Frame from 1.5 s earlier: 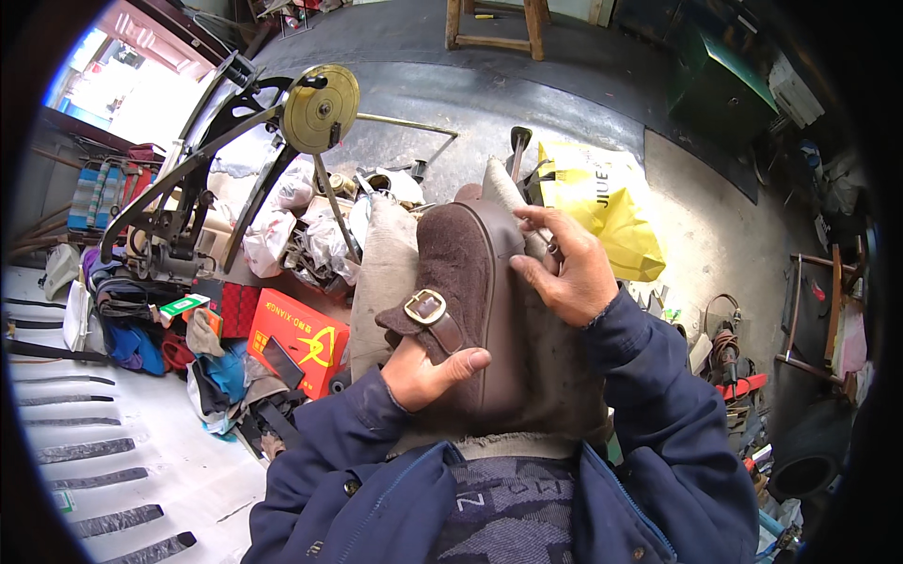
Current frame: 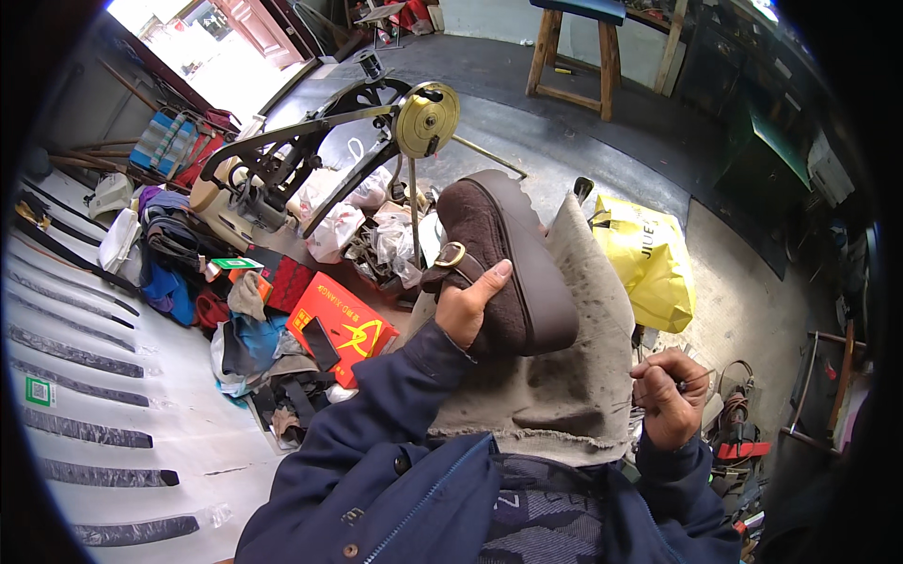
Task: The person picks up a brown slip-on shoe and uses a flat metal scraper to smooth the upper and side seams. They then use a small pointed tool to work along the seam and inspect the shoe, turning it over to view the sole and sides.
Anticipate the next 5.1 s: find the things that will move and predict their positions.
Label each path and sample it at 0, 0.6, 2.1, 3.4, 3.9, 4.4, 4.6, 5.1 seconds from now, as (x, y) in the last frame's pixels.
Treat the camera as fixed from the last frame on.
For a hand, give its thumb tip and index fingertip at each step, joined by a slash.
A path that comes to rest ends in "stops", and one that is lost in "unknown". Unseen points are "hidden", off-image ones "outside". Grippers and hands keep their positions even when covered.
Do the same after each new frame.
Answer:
brown suede shoe with gold buckle: (505, 265) (485, 227) (424, 274) (533, 315) stops
small pointed metal awl: (677, 386) (764, 442) (609, 265) (581, 337) (578, 328) (585, 317) (583, 312) (583, 310)
left hand: (502, 269)/(514, 260) (457, 202)/(482, 200) (390, 252)/(432, 231) (539, 370)/(536, 331) (540, 372)/(541, 335) (540, 378)/(545, 319) (536, 381)/(542, 316) (538, 366)/(538, 321)
right hand: (651, 372)/(639, 376) (759, 451)/(740, 453) (577, 264)/(570, 277) (593, 360)/(583, 319) (593, 346)/(578, 311) (607, 325)/(577, 306) (606, 315)/(575, 304) (599, 320)/(572, 298)

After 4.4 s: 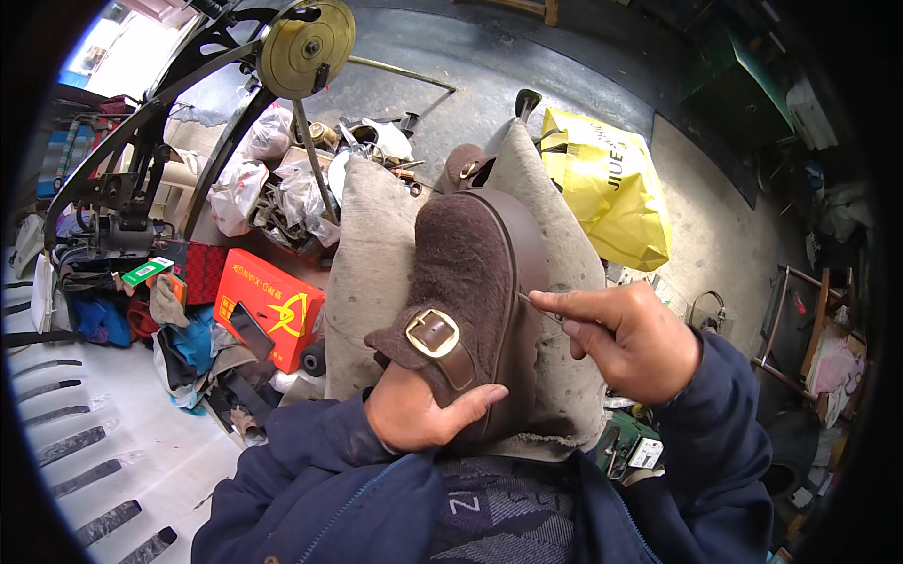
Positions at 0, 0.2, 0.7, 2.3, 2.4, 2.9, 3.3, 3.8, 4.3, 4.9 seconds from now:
brown suede shoe with gold buckle: (473, 313) (471, 312) (472, 307) (473, 301) (474, 302) (475, 303) (478, 295) (477, 302) (475, 301) (462, 309)
small pointed metal awl: (552, 316) (548, 306) (548, 304) (537, 287) (537, 287) (540, 289) (538, 284) (540, 288) (542, 290) (520, 292)
left hand: (495, 400)/(494, 318) (490, 401)/(489, 315) (490, 388)/(484, 319) (488, 397)/(487, 337) (489, 396)/(486, 339) (498, 386)/(494, 314) (500, 379)/(490, 350) (481, 395)/(484, 329) (483, 385)/(471, 371) (462, 394)/(460, 356)
right hand: (583, 326)/(538, 299) (580, 312)/(536, 295) (570, 314)/(532, 290) (557, 296)/(534, 288) (556, 296)/(535, 289) (561, 296)/(538, 285) (557, 294)/(537, 282) (560, 297)/(539, 289) (561, 299)/(540, 287) (547, 313)/(534, 297)

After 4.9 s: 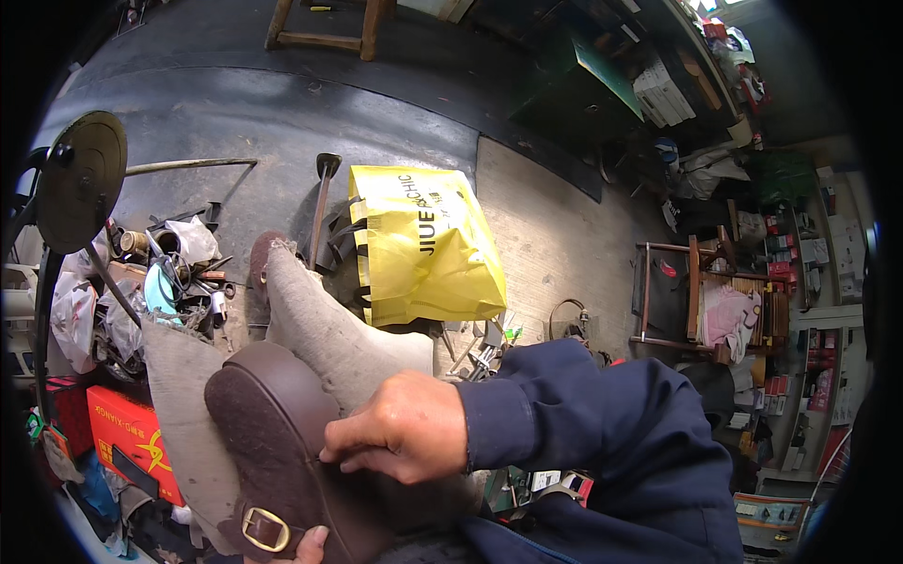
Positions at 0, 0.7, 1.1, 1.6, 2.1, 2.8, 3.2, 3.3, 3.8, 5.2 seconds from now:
brown suede shoe with gold buckle: (289, 454) (288, 453) (307, 444) (316, 399) (299, 476) (303, 474) (306, 454) (300, 450) (288, 438) (297, 478)
small pointed metal awl: (326, 457) (324, 459) (341, 454) hidden hidden (351, 451) (353, 445) hidden hidden (428, 447)
left hand: (322, 533)/(304, 501) (311, 537)/(283, 488) (334, 541)/(330, 515) (364, 482)/(358, 455) (342, 538)/(297, 477) (296, 525)/(290, 487) (302, 481)/(302, 459) (300, 481)/(301, 464) (280, 450)/(292, 434) (280, 520)/(288, 494)
right hand: (360, 469)/(341, 459) (350, 469)/(340, 456) (367, 469)/(356, 456) (364, 438)/(356, 427) (375, 434)/(369, 424) (358, 460)/(361, 445) (355, 454)/(360, 440) (346, 459)/(351, 442) (329, 468)/(336, 443) (396, 477)/(411, 428)

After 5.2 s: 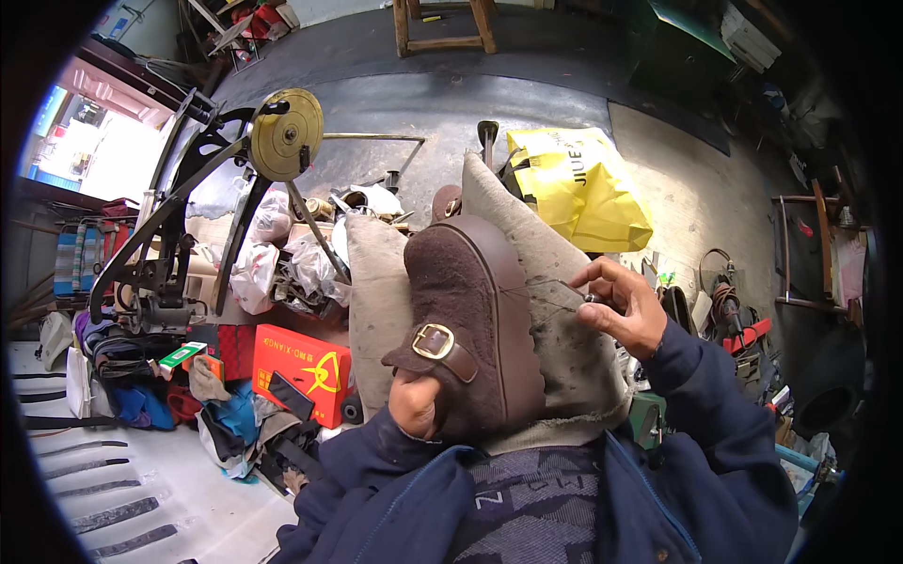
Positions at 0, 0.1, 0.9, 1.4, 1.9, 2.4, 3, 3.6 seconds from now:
brown suede shoe with gold buckle: (471, 327) (472, 326) (462, 317) (460, 312) (460, 311) (461, 316) (461, 316) (469, 322)
small pointed metal awl: (586, 296) (580, 298) (519, 337) (499, 330) hidden hidden hidden (544, 325)
left hand: (445, 373)/(460, 341) (444, 375)/(461, 342) (473, 387)/(472, 334) (486, 372)/(487, 336) stops
right hand: (558, 314)/(573, 289) (572, 314)/(558, 273) (529, 354)/(512, 301) (508, 355)/(492, 294) (493, 375)/(488, 309) (498, 356)/(492, 300) (499, 375)/(494, 315) (558, 353)/(549, 289)

